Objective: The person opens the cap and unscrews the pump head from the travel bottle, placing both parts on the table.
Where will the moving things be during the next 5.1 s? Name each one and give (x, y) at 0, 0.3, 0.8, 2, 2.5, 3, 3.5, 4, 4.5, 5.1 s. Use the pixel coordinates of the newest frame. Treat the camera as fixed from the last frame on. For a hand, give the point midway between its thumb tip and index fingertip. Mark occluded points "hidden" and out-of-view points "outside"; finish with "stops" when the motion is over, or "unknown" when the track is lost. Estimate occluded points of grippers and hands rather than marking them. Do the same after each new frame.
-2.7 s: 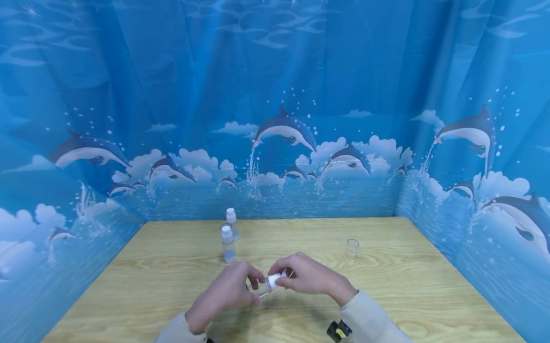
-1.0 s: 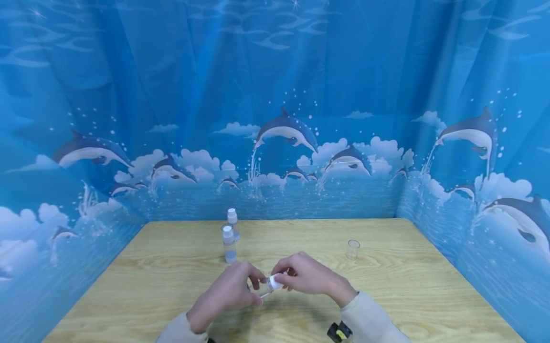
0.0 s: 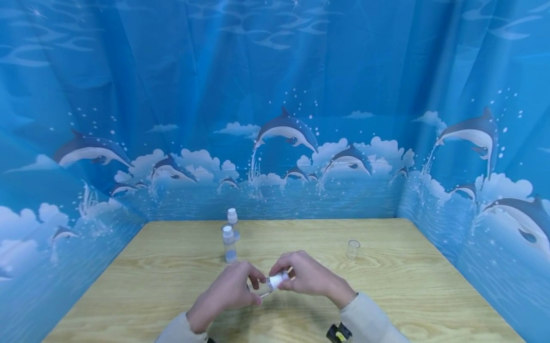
right hand: (274, 284) (274, 285) (269, 281) (270, 282) (271, 284) (272, 284) (272, 285) (271, 284) (270, 282) (268, 274)

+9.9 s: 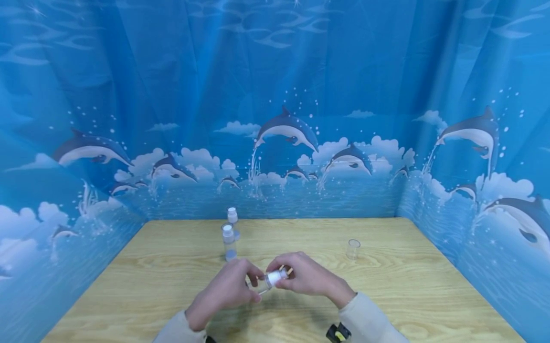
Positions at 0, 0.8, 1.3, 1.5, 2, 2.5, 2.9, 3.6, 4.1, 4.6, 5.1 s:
white pump head: (277, 276) (274, 278) (276, 276) (277, 276) (281, 271) (295, 263) (308, 260) (336, 258) (348, 257) (354, 260) (359, 263)
right hand: (270, 281) (269, 276) (268, 280) (269, 280) (274, 276) (288, 267) (302, 266) (330, 263) (344, 262) (350, 264) (353, 263)

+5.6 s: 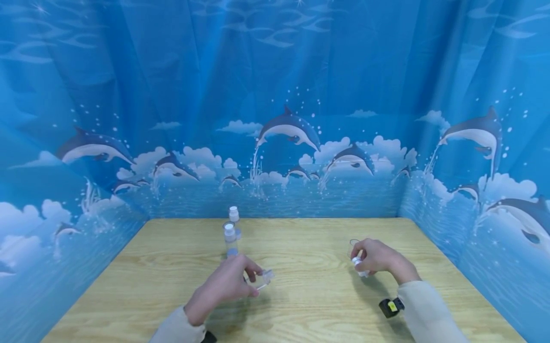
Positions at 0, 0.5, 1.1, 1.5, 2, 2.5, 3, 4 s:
white pump head: (360, 267) (359, 270) (361, 274) (362, 276) stops
right hand: (354, 265) (354, 269) (354, 272) (356, 274) (357, 277) (358, 277) (358, 278) (364, 259)

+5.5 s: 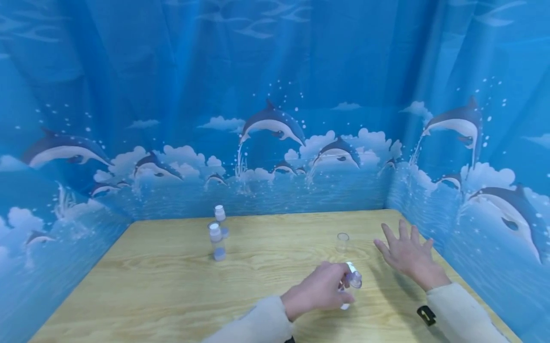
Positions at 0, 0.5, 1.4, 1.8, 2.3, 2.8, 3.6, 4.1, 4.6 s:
clear travel bottle body: (351, 289) (361, 297) (365, 306) (365, 306) (365, 306) (365, 306) hidden hidden hidden
left hand: (353, 294) (364, 299) (364, 298) (333, 281) (280, 266) (242, 262) (213, 249) (219, 249) (227, 250)
right hand: (379, 233) (380, 233) (377, 229) (357, 220) (320, 218) (292, 220) unknown

